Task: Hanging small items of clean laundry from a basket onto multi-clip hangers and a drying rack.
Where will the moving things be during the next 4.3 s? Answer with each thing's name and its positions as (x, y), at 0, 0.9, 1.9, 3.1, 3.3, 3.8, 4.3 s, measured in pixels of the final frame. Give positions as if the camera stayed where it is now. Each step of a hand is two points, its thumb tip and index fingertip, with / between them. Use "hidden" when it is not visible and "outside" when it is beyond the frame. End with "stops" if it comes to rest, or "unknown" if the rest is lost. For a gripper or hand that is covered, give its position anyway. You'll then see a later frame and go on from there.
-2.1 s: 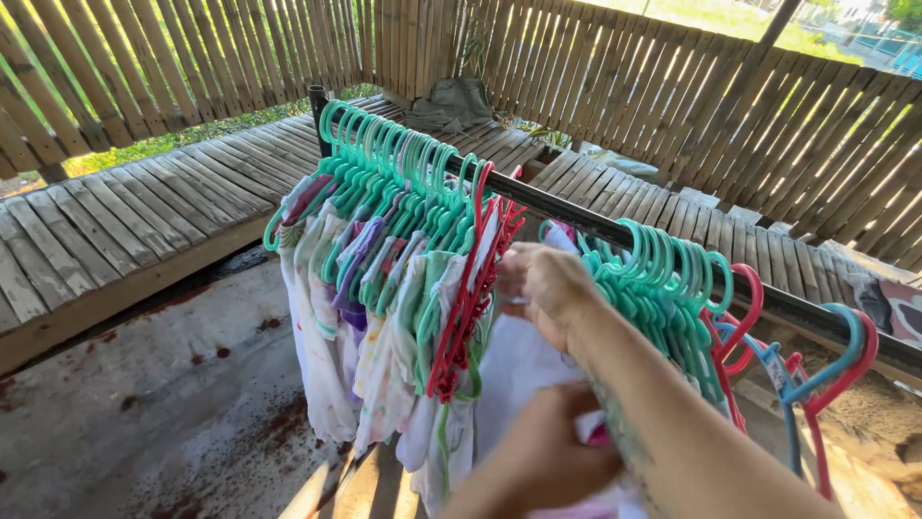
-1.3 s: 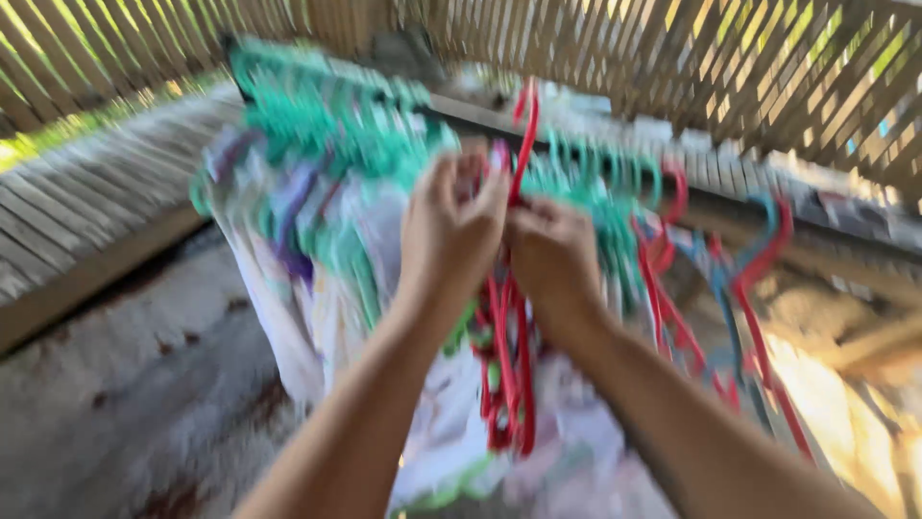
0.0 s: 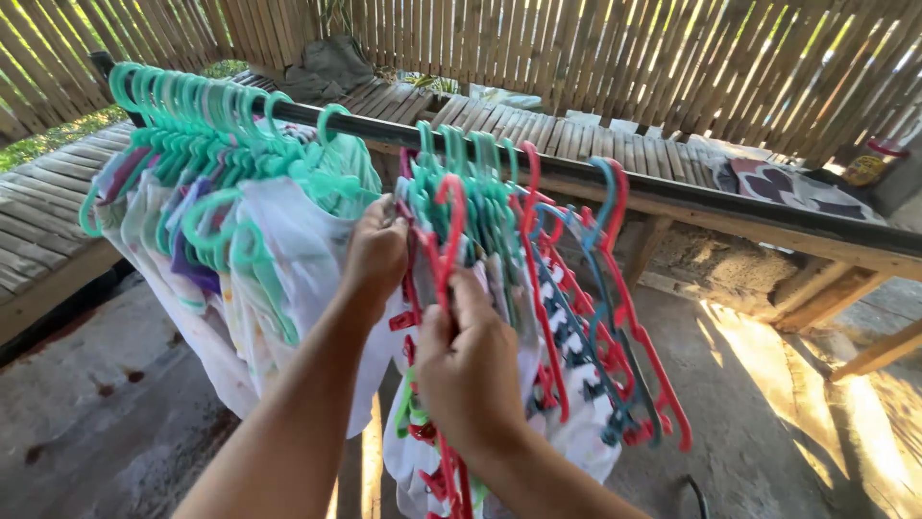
red clip hanger with green-trimmed white garment: (436, 339) (444, 336) outside outside outside outside outside
mint green hanger with white shirt: (317, 259) (324, 270) (420, 254) hidden hidden hidden hidden
left hand: (401, 217)/(400, 204) (319, 228)/(326, 218) (745, 235)/(731, 240) outside outside outside outside
right hand: (434, 311)/(437, 280) (468, 308)/(466, 261) outside/(784, 482) outside/(921, 323) outside outside outside

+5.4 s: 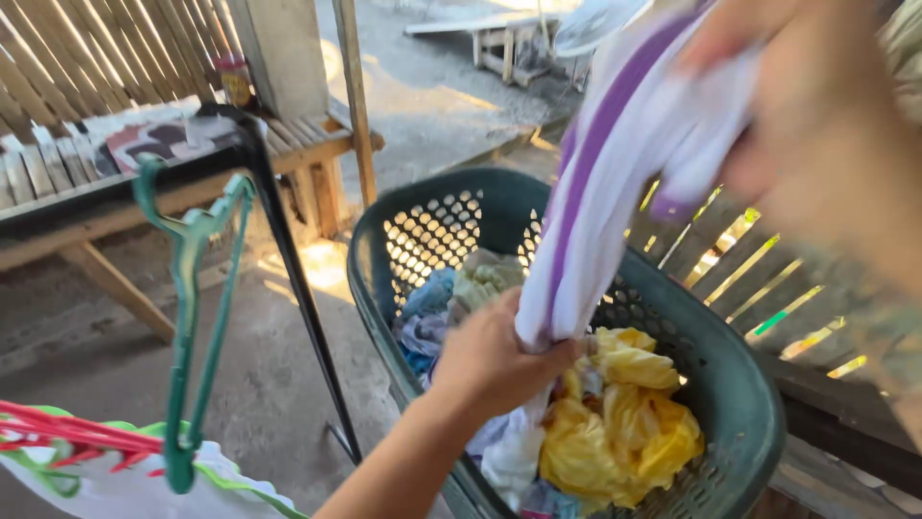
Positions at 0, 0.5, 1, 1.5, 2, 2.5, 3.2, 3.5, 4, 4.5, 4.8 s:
white baby shirt with purple trim: (605, 187) (517, 298) (471, 389) outside outside outside outside outside outside outside (144, 479)
left hand: (582, 339)/(537, 285) (488, 97)/(513, 109) (389, 159)/(424, 137) outside/(22, 253) outside/(93, 517) outside outside outside outside outside (42, 331)/(35, 293)
right hand: (703, 71)/(702, 65) (609, 157)/(621, 159) (448, 341)/(462, 266) outside/(265, 431) (437, 395)/(432, 340) outside outside (48, 478)/(58, 463) outside (133, 440)/(149, 408) (198, 374)/(191, 365)

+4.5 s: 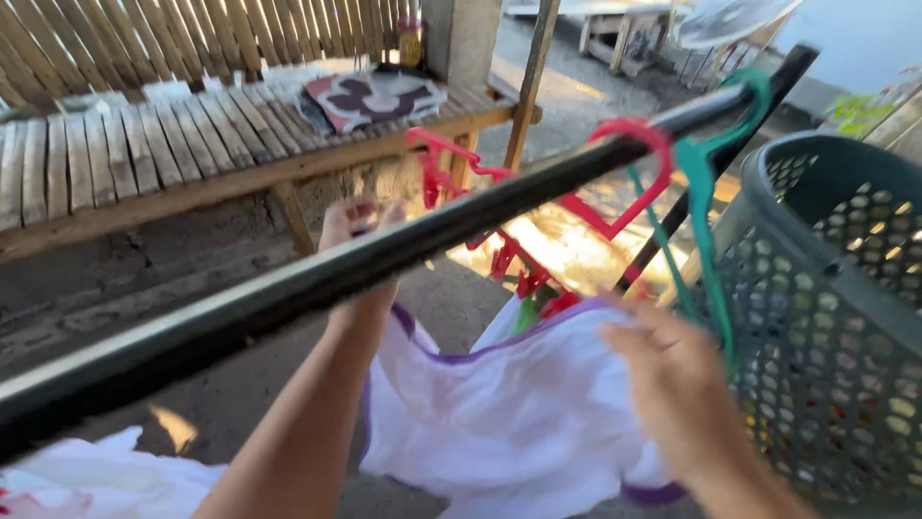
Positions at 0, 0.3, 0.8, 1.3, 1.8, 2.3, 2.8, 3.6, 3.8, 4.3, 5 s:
white baby shirt with purple trim: (504, 411) (575, 373) (483, 457) (411, 461) (398, 470) (459, 486) (509, 465) (420, 426) (413, 415) (420, 423) (456, 462)
left hand: (396, 208)/(378, 205) (440, 211)/(426, 175) (422, 305)/(414, 324) (400, 362)/(380, 353) (341, 356)/(337, 335) (373, 323)/(378, 305) (468, 389)/(490, 365) (402, 317)/(412, 318) (406, 312)/(417, 315) (402, 312)/(400, 315) (459, 347)/(433, 339)
right hand: (612, 326)/(593, 300) (711, 266)/(697, 256) (551, 334)/(529, 340) (396, 333)/(388, 344) (414, 334)/(410, 329) (473, 364)/(463, 374) (596, 290)/(578, 320) (454, 267)/(465, 246) (462, 251)/(447, 243) (465, 289)/(455, 291) (473, 322)/(467, 307)

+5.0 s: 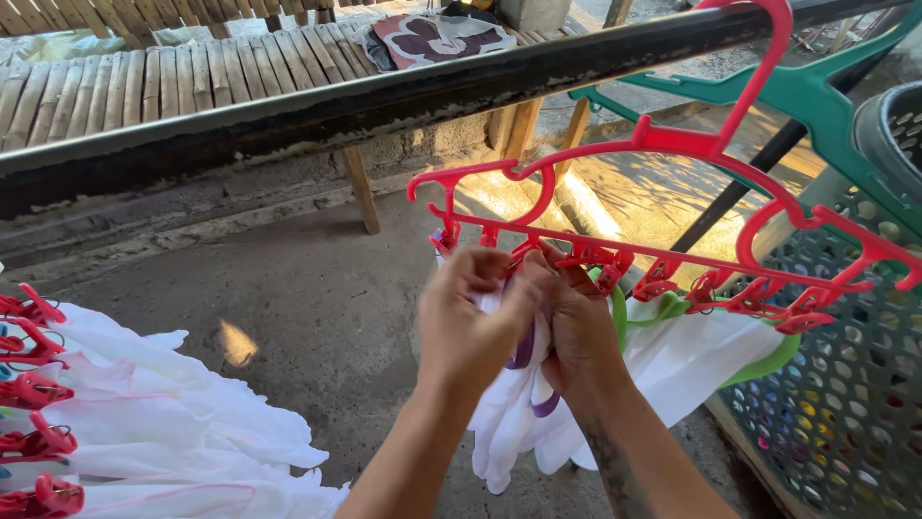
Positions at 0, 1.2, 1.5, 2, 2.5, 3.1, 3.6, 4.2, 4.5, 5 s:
red clip hanger with green-trimmed white garment: (655, 223) (655, 223) (655, 223) (655, 223) (655, 223) (677, 220) (661, 261) (253, 459) outside outside
white baby shirt with purple trim: (511, 382) (492, 345) (501, 347) (519, 367) (543, 383) (525, 365) (480, 303) (292, 361) (313, 373) (323, 379)
left hand: (526, 275)/(501, 268) (537, 257)/(525, 259) (540, 259)/(538, 255) (548, 284)/(544, 281) (567, 272)/(560, 265) (577, 303)/(557, 269) (647, 245)/(593, 198) (330, 248)/(295, 197) (269, 216)/(262, 209) (628, 283)/(610, 254)
right hand: (538, 260)/(533, 247) (572, 212)/(560, 209) (581, 241)/(570, 221) (613, 254)/(583, 248) (615, 265)/(606, 265) (724, 273)/(706, 263) (668, 227)/(664, 212) (326, 380)/(305, 313) (24, 501)/(21, 444) (520, 325)/(508, 309)

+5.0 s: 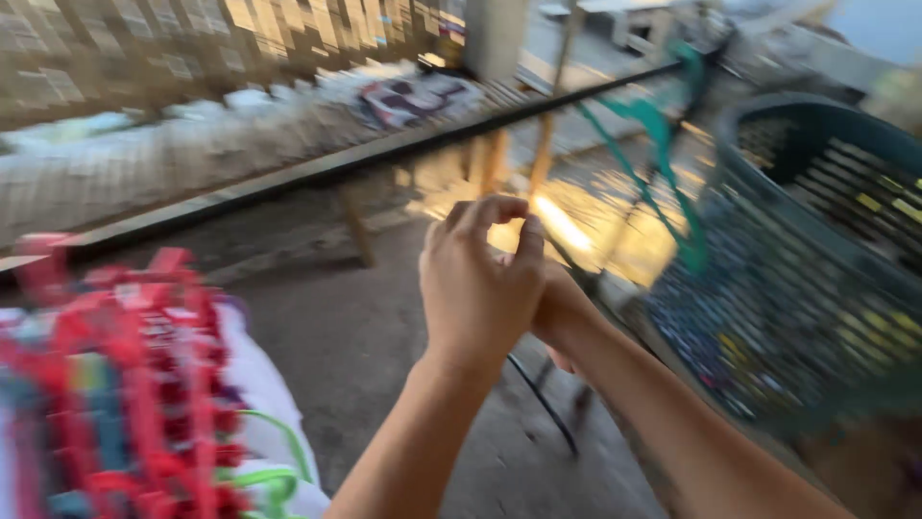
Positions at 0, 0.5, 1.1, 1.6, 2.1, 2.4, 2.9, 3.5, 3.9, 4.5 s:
small white cloth with pink trim: outside outside outside outside outside outside outside outside outside (885, 388)
left hand: (532, 230)/(522, 216) (690, 438)/(672, 420) outside/(615, 505) outside outside outside outside outside outside outside
right hand: (483, 283)/(476, 278) (711, 475)/(697, 477) outside outside outside outside outside outside outside outside

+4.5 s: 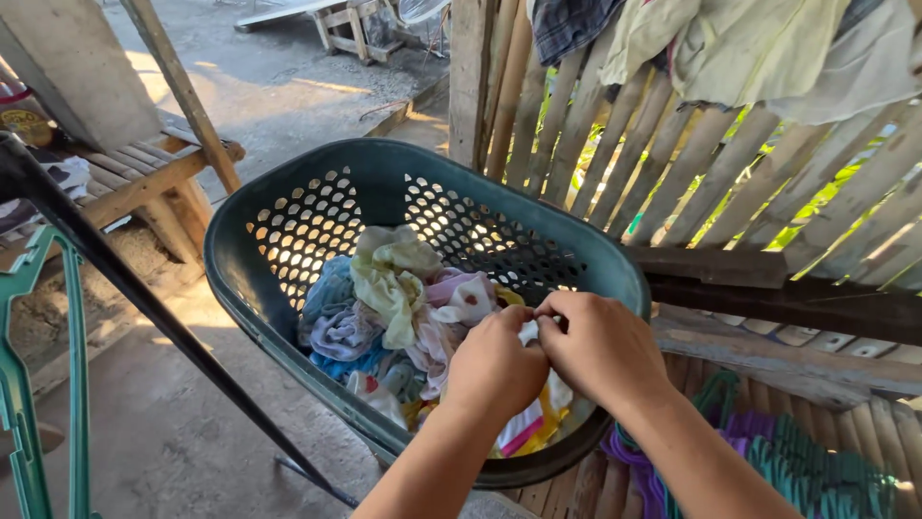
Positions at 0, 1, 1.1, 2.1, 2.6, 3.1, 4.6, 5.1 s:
small white cloth with pink trim: (521, 421) hidden hidden hidden hidden hidden (494, 383) (494, 383)
white baby mitten with green print: (536, 334) hidden hidden hidden hidden hidden (547, 358) (547, 358)
red hanger with blue clips: outside outside outside outside outside (773, 446) outside hidden
white baby mitten with red print: (467, 301) (467, 301) (467, 301) (467, 301) (467, 301) (467, 301) (467, 301) (435, 329)
left hand: (536, 340)/(530, 313) outside outside outside outside unknown
right hand: (541, 319)/(538, 320) outside outside outside outside outside/(854, 263) (294, 247)/(309, 260) (454, 309)/(457, 298)

